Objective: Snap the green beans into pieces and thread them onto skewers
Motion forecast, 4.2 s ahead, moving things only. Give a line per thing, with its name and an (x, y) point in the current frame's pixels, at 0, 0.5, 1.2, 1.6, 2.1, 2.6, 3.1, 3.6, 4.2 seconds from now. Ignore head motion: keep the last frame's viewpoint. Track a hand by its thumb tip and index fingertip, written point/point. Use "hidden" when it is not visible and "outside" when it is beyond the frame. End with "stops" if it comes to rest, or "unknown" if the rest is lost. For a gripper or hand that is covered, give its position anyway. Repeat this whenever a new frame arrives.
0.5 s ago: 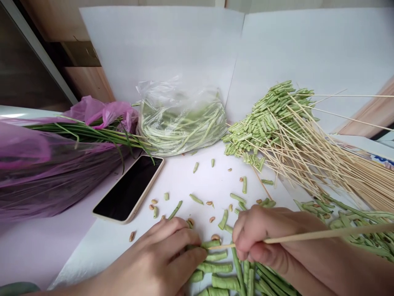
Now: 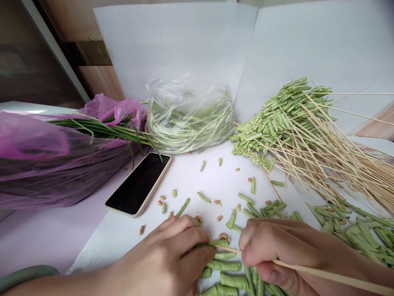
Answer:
bamboo skewer: (308, 271) (306, 252) (311, 163) (311, 164) (319, 179) (321, 213) (332, 209) (351, 146) (308, 159)
pale green bean piece: (219, 243) (219, 242) (220, 249) (219, 258) (216, 243) (216, 245) (215, 243) (220, 235) (222, 255)
left hand: (208, 270)/(223, 259) (207, 269)/(222, 258) (195, 250)/(200, 264) (190, 245)/(203, 261) (189, 241)/(200, 244) (192, 240)/(199, 255) (191, 243)/(200, 252) (191, 247)/(200, 249) (191, 264)/(208, 253)
right hand: (242, 259)/(255, 280) (238, 243)/(256, 267) (248, 202)/(258, 239) (245, 210)/(256, 250) (250, 210)/(255, 245) (249, 224)/(257, 257) (234, 235)/(247, 259) (254, 198)/(262, 239) (240, 212)/(257, 253)

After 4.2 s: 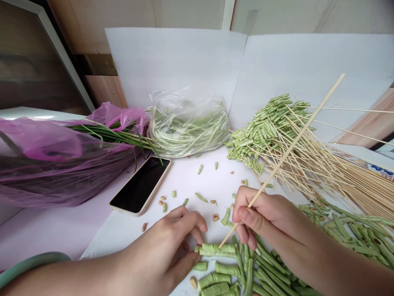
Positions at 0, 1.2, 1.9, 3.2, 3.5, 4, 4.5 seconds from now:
bamboo skewer: (282, 161) (282, 166) (315, 170) (295, 194) (299, 154) (279, 157) (309, 157)
pale green bean piece: (217, 247) (216, 254) (228, 242) (209, 248) (209, 237) (209, 241) (207, 243)
curved green bean piece: (216, 254) (216, 260) (222, 248) (206, 254) (204, 245) (203, 250) (203, 251)
left hand: (190, 255)/(205, 245) (190, 256)/(206, 246) (167, 265)/(190, 253) (188, 260)/(199, 249) (193, 248)/(186, 249) (188, 248)/(186, 249) (190, 249)/(189, 251)
right hand: (232, 204)/(246, 238) (230, 230)/(236, 252) (255, 200)/(260, 236) (224, 229)/(234, 250) (231, 207)/(237, 235) (223, 209)/(232, 233) (224, 220)/(233, 246)

